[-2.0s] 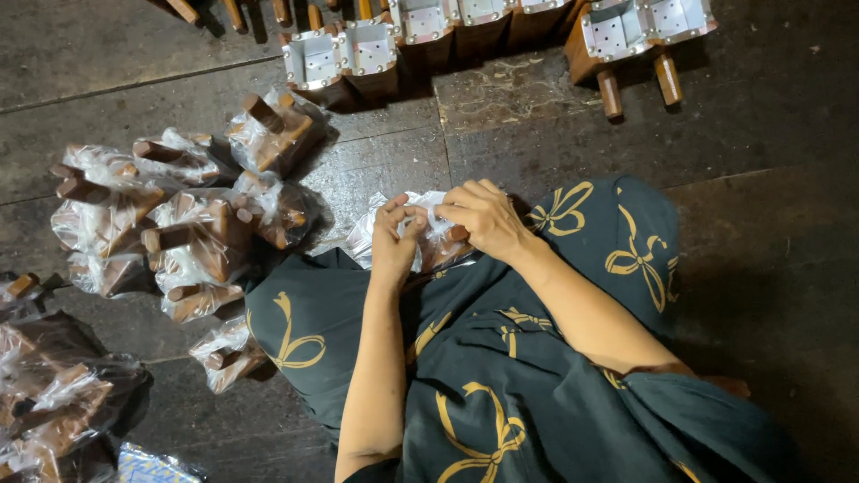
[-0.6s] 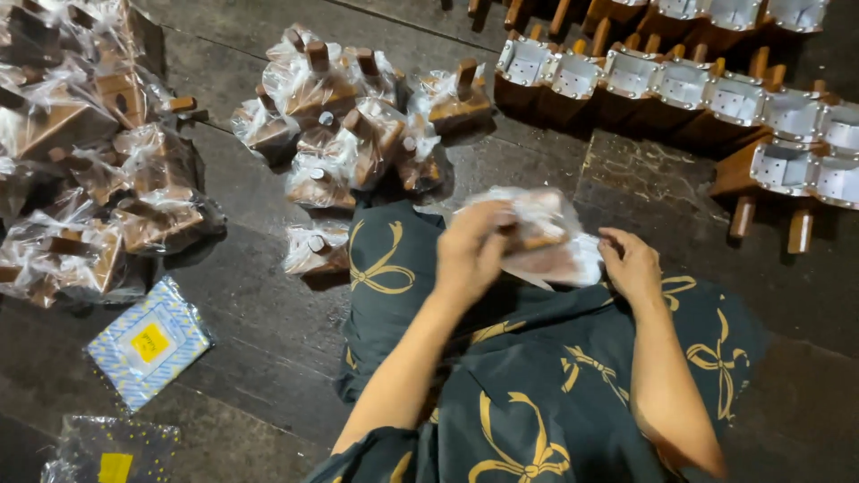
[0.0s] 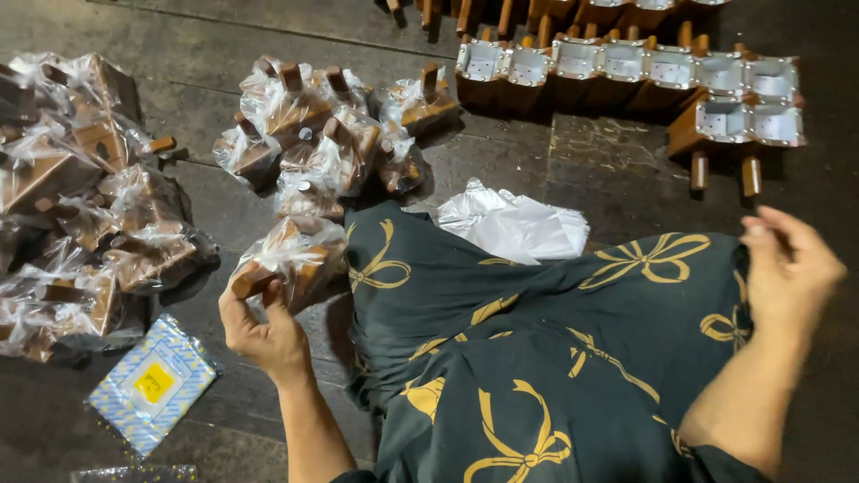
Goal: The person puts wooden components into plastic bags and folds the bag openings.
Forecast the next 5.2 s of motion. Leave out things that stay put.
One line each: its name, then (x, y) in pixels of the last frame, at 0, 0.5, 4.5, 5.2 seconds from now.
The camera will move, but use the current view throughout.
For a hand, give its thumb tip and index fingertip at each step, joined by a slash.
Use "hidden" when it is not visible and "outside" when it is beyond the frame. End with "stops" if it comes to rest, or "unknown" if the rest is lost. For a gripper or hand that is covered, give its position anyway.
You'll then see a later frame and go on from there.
wooden component wrapped in plastic: (293, 262) (352, 196) (325, 234) (325, 234)
clear plastic bag: hidden hidden (586, 92) (629, 130)
left hand: (268, 279)/(253, 269) (336, 214)/(328, 200) (428, 249)/(381, 241) (526, 205)/(532, 180)
right hand: (758, 225)/(764, 209) (776, 275)/(784, 261) (590, 117)/(598, 115) (732, 55)/(752, 49)

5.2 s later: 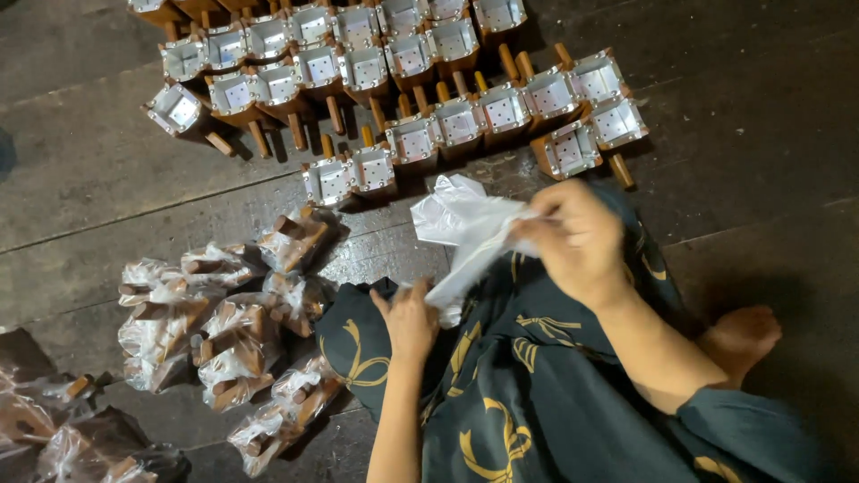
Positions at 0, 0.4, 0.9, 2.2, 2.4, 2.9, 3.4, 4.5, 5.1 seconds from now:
clear plastic bag: (476, 248) (455, 285) (453, 264) (438, 305) (439, 286) (435, 289) (416, 295) (442, 257) (474, 306)
left hand: (433, 312)/(427, 287) (469, 307)/(441, 250) (369, 310)/(419, 272) (403, 303)/(380, 273) (318, 326)/(386, 300) (394, 275)/(396, 293) (419, 285)/(393, 284) (391, 283)/(380, 264) (431, 289)/(432, 277)
right hand: (507, 219)/(521, 211) (455, 265)/(436, 284) (511, 216)/(506, 180) (434, 295)/(424, 279) (435, 281)/(432, 268) (439, 263)/(436, 234) (419, 299)/(425, 296) (490, 225)/(491, 225) (601, 175)/(611, 169)

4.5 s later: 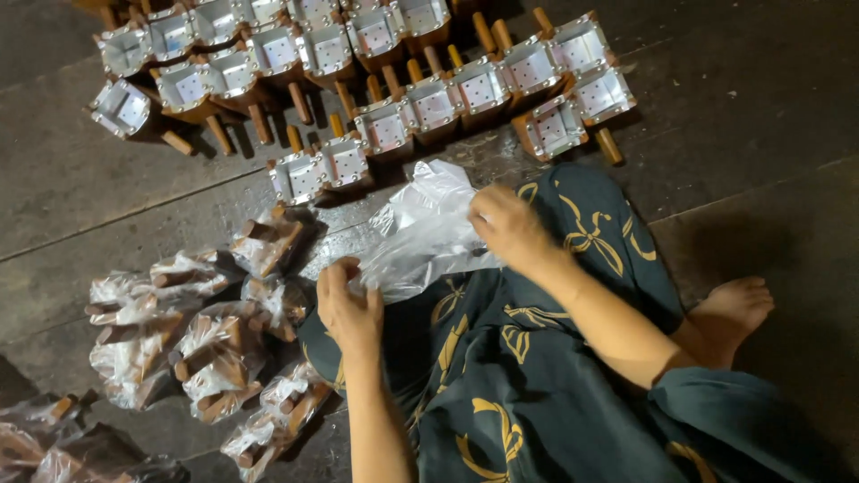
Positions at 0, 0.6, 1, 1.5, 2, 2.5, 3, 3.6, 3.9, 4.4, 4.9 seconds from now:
clear plastic bag: (423, 255) (460, 303) (445, 280) (437, 271) (394, 237) (405, 253) (434, 275) (449, 265) (442, 265) (448, 262) (454, 250)
wooden component with metal top and handle: (601, 98) (600, 101) (651, 115) (467, 322) (462, 269) (438, 276) (444, 268) (451, 266) (444, 268) (447, 264) (450, 254)
left hand: (371, 286)/(357, 267) (414, 289)/(414, 276) (394, 274)/(387, 261) (407, 282)/(409, 267) (384, 295)/(385, 290) (420, 296)/(421, 297) (491, 332)/(490, 330) (431, 302)/(410, 288) (404, 291)/(391, 276) (423, 288)/(420, 299) (421, 278)/(415, 285)
right hand: (472, 217)/(472, 217) (587, 149)/(597, 142) (645, 163)/(641, 168) (529, 298)/(476, 239) (484, 279)/(480, 239) (484, 274)/(480, 248) (468, 270)/(474, 272) (500, 268)/(509, 263) (491, 249)/(505, 253) (503, 234)/(493, 223) (512, 223)/(505, 211)

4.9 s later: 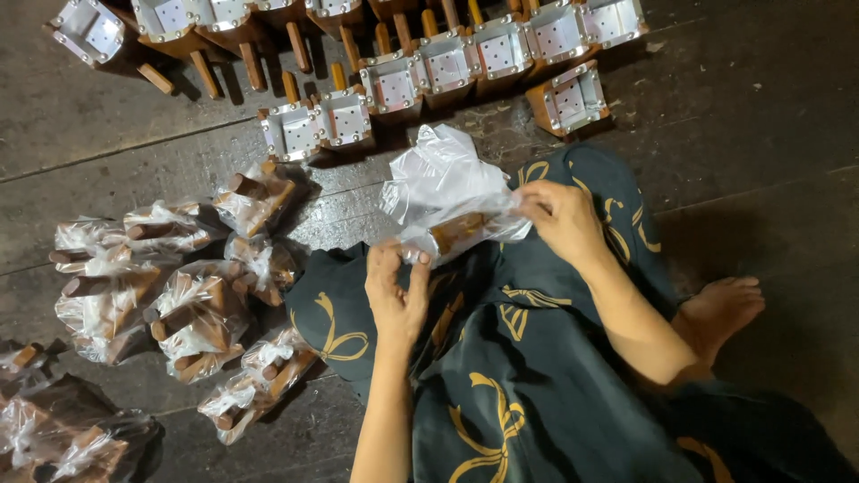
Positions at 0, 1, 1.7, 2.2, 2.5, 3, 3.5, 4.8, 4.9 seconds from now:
left hand: (423, 256)/(417, 262) (429, 211)/(418, 202) (438, 222)/(423, 204) (430, 218)/(426, 200) (436, 218)/(438, 210) (412, 237)/(411, 230) (411, 223)/(416, 226) (430, 219)/(421, 189) (431, 218)/(421, 192)
right hand: (521, 205)/(515, 191) (452, 192)/(451, 185) (453, 193)/(448, 195) (458, 222)/(443, 215) (452, 225)/(441, 213) (482, 204)/(476, 205) (477, 197)/(475, 200) (444, 209)/(439, 212) (443, 212)/(441, 216)

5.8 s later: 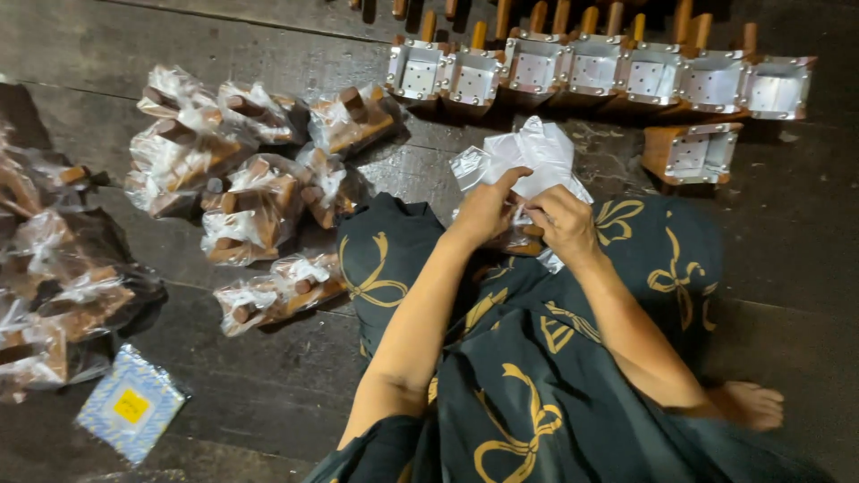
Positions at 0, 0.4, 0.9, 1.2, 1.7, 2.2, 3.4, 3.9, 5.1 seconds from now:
clear plastic bag: (517, 231) (520, 233) (515, 229) (504, 245) (335, 344) (320, 341) (321, 349) stops
wooden component with metal top and handle: (518, 237) (519, 239) (517, 233) (506, 249) (338, 347) (322, 345) (323, 353) stops
clear plastic bag: hidden hidden hidden (525, 171) (522, 177) (562, 173) (497, 217) (495, 207) (525, 220)
left hand: (514, 211)/(529, 173) (504, 215)/(507, 190) (526, 248)/(539, 223) (482, 269)/(494, 254) (318, 359)/(321, 350) (311, 360)/(309, 345) (494, 224)/(485, 231) (429, 214)/(418, 213) (477, 250)/(460, 243)
right hand: (527, 205)/(527, 206) (538, 214)/(542, 209) (584, 199)/(589, 185) (544, 199)/(564, 171) (488, 199)/(489, 195) (605, 156)/(581, 144) (559, 200)/(566, 184) (561, 194)/(564, 206) (712, 178)/(740, 169)

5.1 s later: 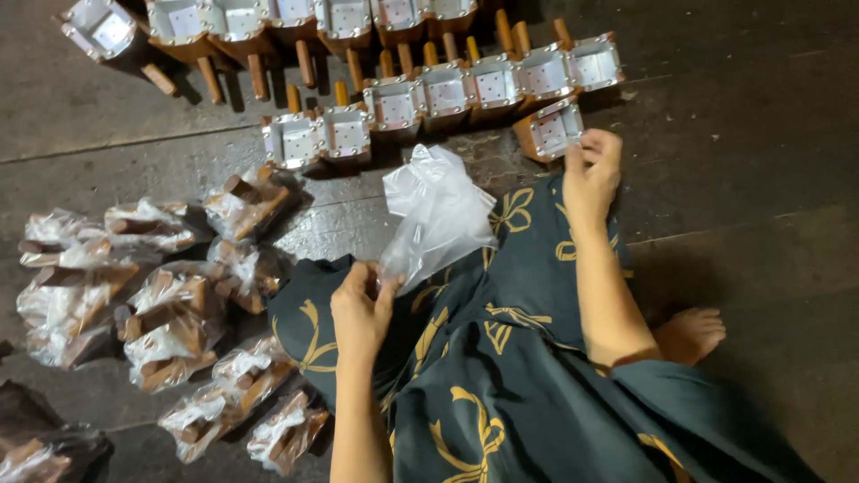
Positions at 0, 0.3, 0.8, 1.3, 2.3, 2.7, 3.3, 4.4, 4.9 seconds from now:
clear plastic bag: (432, 239) (443, 239) (425, 256) (390, 242) (366, 267) (367, 270) (392, 260) (423, 235) (402, 260)
wooden component with metal top and handle: (550, 131) (551, 132) (523, 163) (463, 242) (390, 286) (387, 278) (403, 261) (406, 246) (406, 257)
left hand: (398, 281)/(380, 280) (407, 269)/(406, 277) (385, 269)/(391, 269) (396, 293)/(376, 271) (353, 313)/(316, 292) (357, 318)/(315, 288) (424, 303)/(394, 262) (420, 253)/(415, 237) (373, 289)/(346, 267)
right hand: (572, 148)/(589, 135) (548, 172)/(567, 157) (553, 173)/(550, 161) (500, 240)/(487, 212) (436, 274)/(393, 257) (427, 268)/(410, 263) (415, 263)/(431, 267) (458, 216)/(459, 216) (447, 252)/(460, 249)

